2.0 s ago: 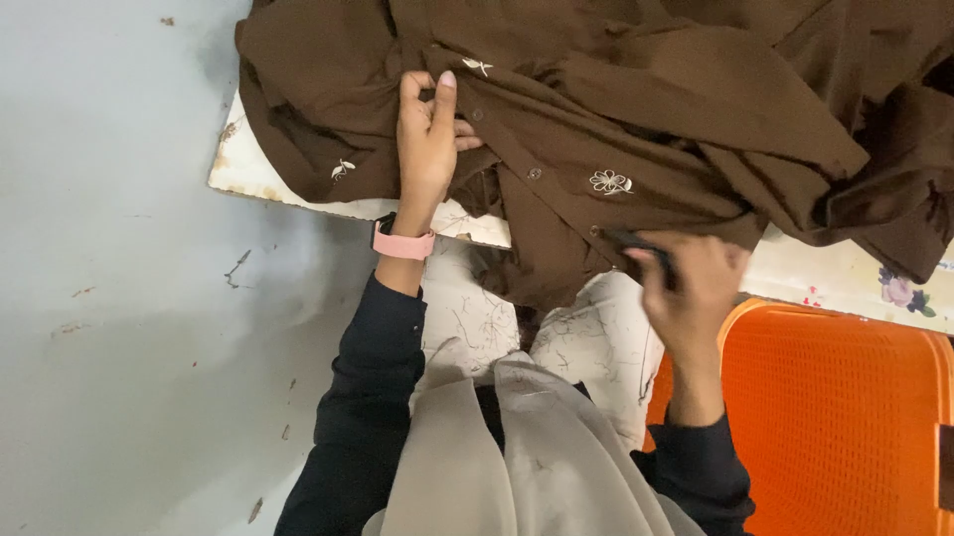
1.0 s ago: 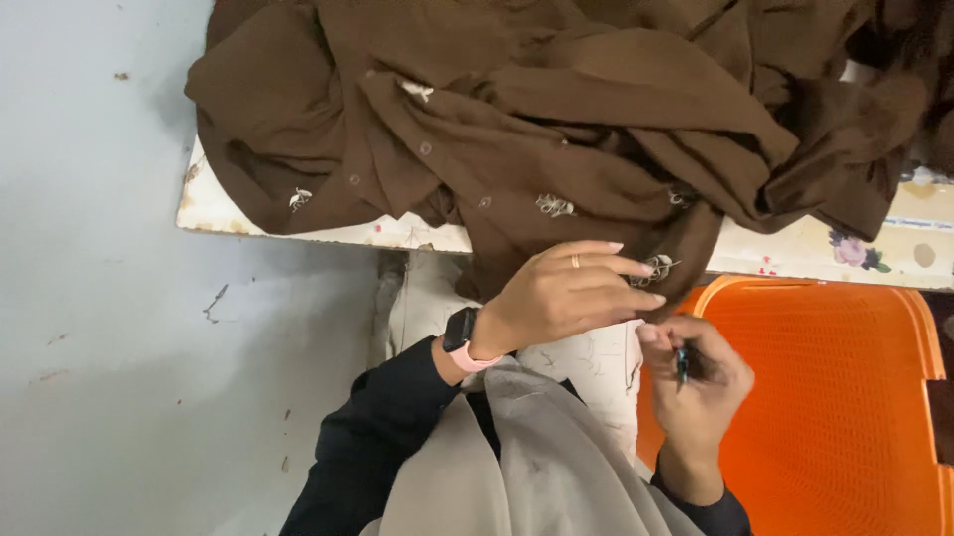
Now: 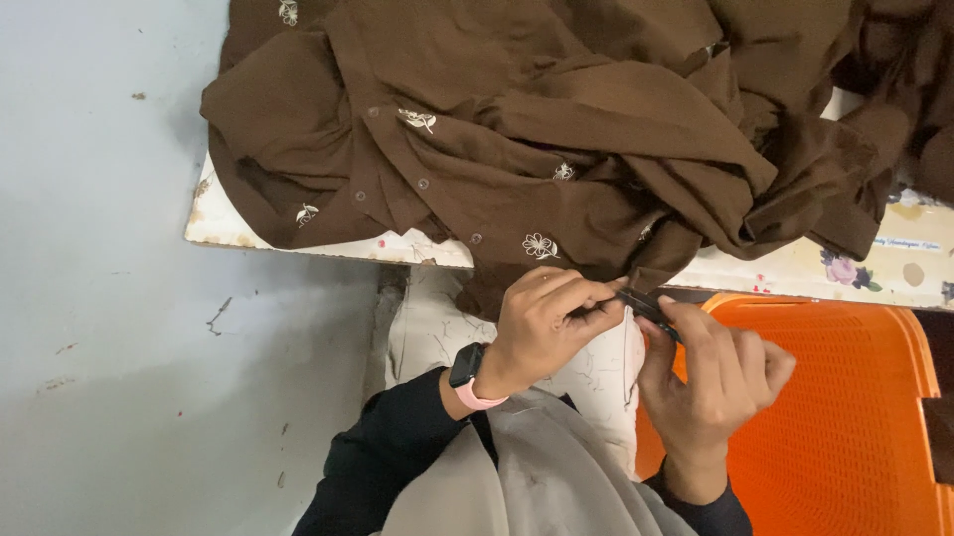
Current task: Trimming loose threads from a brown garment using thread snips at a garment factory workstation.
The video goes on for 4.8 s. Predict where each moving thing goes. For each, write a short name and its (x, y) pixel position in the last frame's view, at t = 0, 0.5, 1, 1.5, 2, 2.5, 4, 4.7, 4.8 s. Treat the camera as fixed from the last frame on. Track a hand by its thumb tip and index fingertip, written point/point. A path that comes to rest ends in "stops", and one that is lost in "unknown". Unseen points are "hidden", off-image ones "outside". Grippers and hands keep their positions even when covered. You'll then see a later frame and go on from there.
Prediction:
black and teal thread snips: (650, 313) (715, 330) (688, 352) (652, 388) (606, 336) (639, 325) hidden (793, 275) (800, 282)
left hand: (614, 285)/(604, 303) (609, 278)/(621, 283) (597, 272)/(597, 282) (543, 226)/(529, 254) (554, 256)/(545, 268) (529, 242)/(522, 263) (515, 280)/(514, 275) (474, 184)/(474, 167) (580, 239)/(576, 198)
right hand: (651, 313)/(670, 303) (670, 317)/(721, 303) (653, 308)/(656, 304) (627, 348)/(620, 360) (629, 330)/(597, 298) (623, 313)/(638, 304) (941, 236)/(952, 244) (767, 239)/(777, 262) (773, 243)/(781, 277)

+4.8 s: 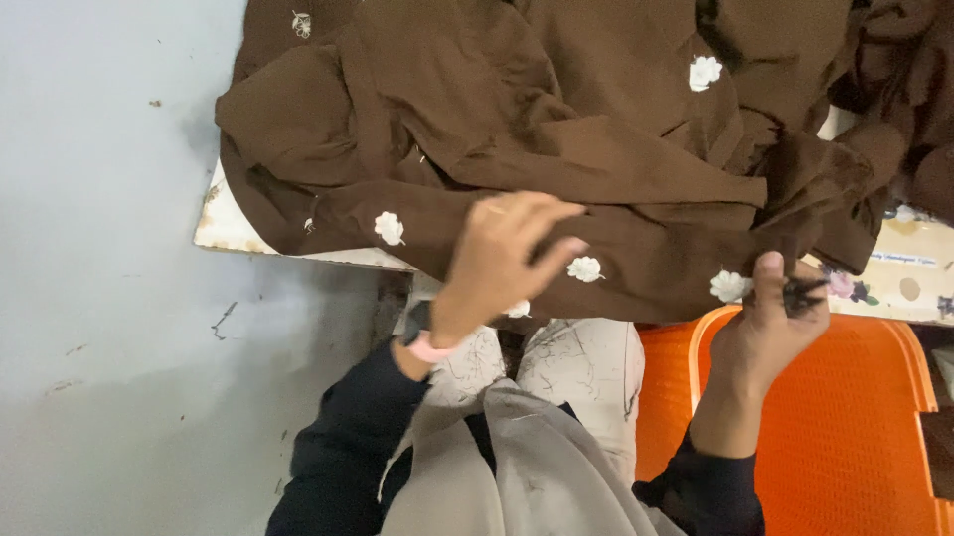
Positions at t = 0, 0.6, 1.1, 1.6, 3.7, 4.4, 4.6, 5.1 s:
black and teal thread snips: (801, 293) (693, 294) (668, 325) (613, 257) hidden (618, 296) (618, 296) (620, 337)
left hand: (585, 247)/(581, 208) (613, 255)/(581, 232) (596, 252)/(578, 234) (588, 254)/(575, 239) (484, 225)/(534, 223) (537, 260)/(550, 241) (542, 268)/(552, 249) (549, 273)/(563, 249)
right hand: (773, 254)/(781, 288) (672, 256)/(682, 249) (623, 308)/(624, 305) (634, 253)/(633, 251) (932, 276)/(917, 293) (609, 299)/(620, 286) (611, 295)/(619, 285) (598, 299)/(584, 297)

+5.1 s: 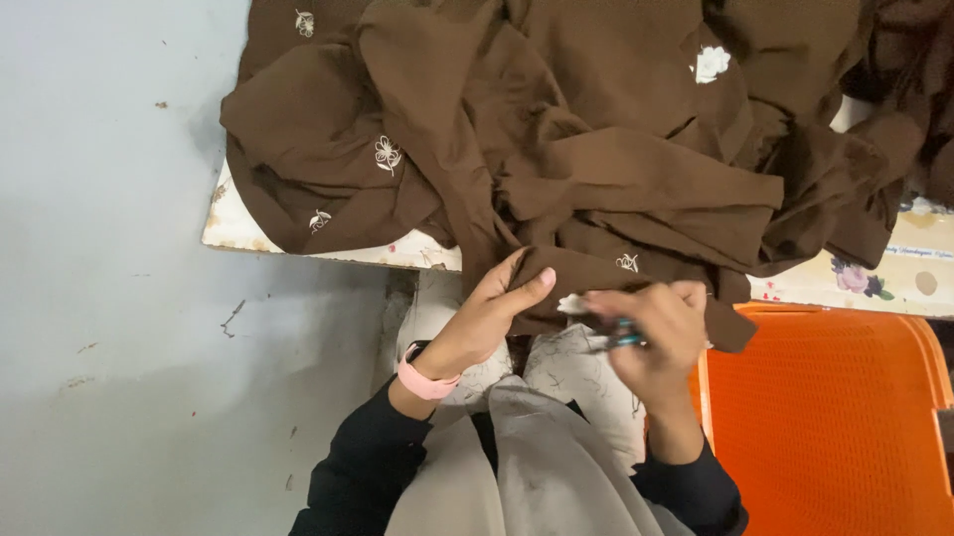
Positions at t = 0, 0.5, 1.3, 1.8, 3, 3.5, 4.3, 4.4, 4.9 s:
black and teal thread snips: (622, 338) (870, 315) (763, 280) (754, 294) (638, 302) (689, 308) (672, 319) (741, 316) (749, 310)
left hand: (551, 274)/(565, 250) (490, 233)/(493, 229) (551, 218)/(543, 175) (631, 304)/(584, 281) (628, 310)/(580, 274) (613, 306)/(587, 283) (588, 292)/(574, 297) (572, 294)/(561, 291) (546, 263)/(545, 255)
right hand: (599, 300)/(585, 298) (804, 278)/(807, 289) (728, 258)/(725, 276) (722, 263)/(729, 271) (697, 290)/(660, 291) (662, 295)/(666, 291) (629, 282)/(617, 297) (705, 268)/(692, 286) (693, 279)/(693, 294)

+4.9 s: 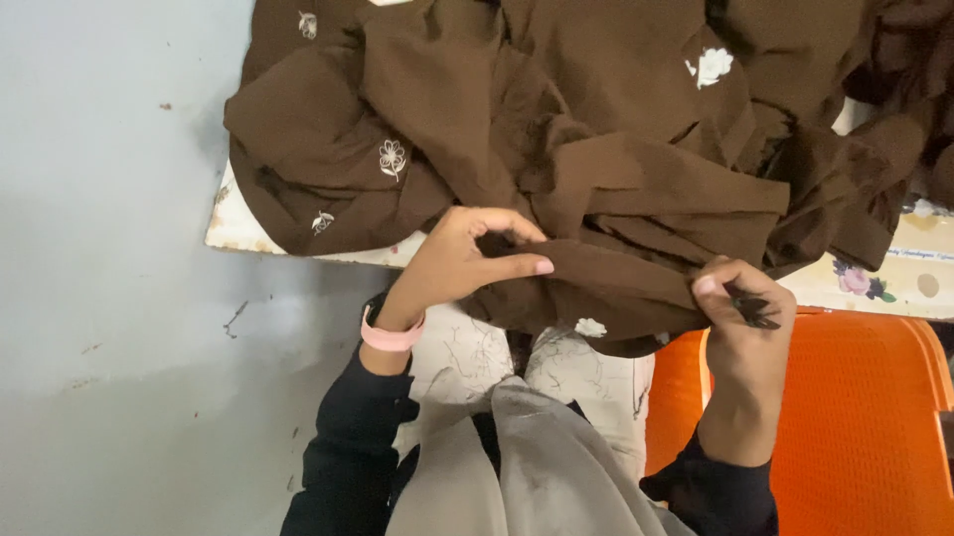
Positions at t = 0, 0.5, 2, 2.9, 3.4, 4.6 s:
brown garment with white embroidered flowers: (552, 176) (552, 173) (564, 201) (544, 191) (522, 185) (520, 194)
black and teal thread snips: (753, 311) (696, 274) hidden (822, 244) (768, 237) (648, 296)
left hand: (549, 265)/(548, 256) (569, 271)/(578, 249) (300, 232)/(309, 147) (542, 202)/(533, 196) (543, 255)/(487, 246) (584, 293)/(531, 283)
right hand: (697, 280)/(697, 295) (653, 271)/(692, 233) outside (795, 207)/(798, 225) (749, 206)/(757, 213) (596, 279)/(601, 288)

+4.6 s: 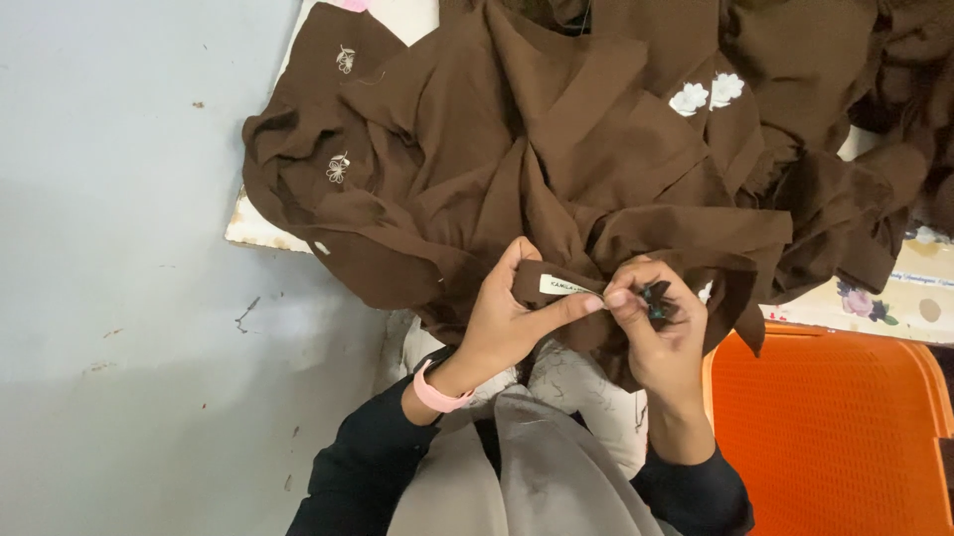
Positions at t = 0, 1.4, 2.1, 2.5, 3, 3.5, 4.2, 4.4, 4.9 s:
black and teal thread snips: (656, 304) (635, 309) (635, 312) (675, 292) (600, 357) (654, 363) (613, 364) (571, 392) (603, 313)
left hand: (595, 298)/(543, 287) (577, 306)/(530, 282) (578, 317)/(535, 285) (575, 322)/(532, 288) (585, 314)/(547, 297) (603, 329)/(561, 299) (587, 320)/(552, 292) (595, 311)/(549, 289) (587, 310)/(544, 285)
right hand: (607, 285)/(610, 295) (608, 315)/(625, 291) (611, 319)/(617, 304) (630, 287)/(634, 281) (601, 309)/(593, 309) (644, 315)/(638, 312) (587, 315)/(594, 312) (598, 336)/(566, 331) (619, 307)/(630, 310)

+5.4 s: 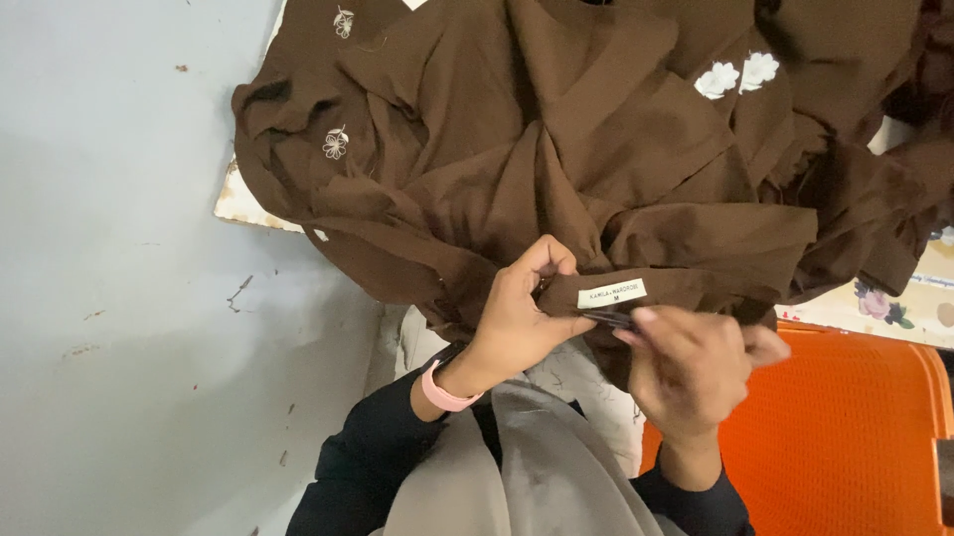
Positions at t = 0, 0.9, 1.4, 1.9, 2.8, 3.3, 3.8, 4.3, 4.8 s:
brown garment with white embroidered flowers: (546, 186) (543, 185) (545, 183) (546, 169) (582, 184) (506, 188) stops
black and teal thread snips: (614, 319) (640, 320) (672, 310) (739, 267) (714, 245) (698, 230) (583, 319) (554, 316) (625, 281)
left hand: (593, 320)/(564, 285) (595, 302)/(571, 300) (593, 267)/(572, 250) (475, 2)/outside (227, 49)/(243, 41) (450, 213)/(441, 202) (519, 307)/(510, 306) (516, 315)/(518, 323) (540, 256)/(526, 241)
right hand: (632, 315)/(638, 314) (620, 319)/(636, 318) (633, 307)/(661, 301) (703, 245)/(718, 258) outside (663, 235)/(704, 204) (581, 322)/(594, 309) (560, 322)/(569, 310) (608, 283)/(633, 272)

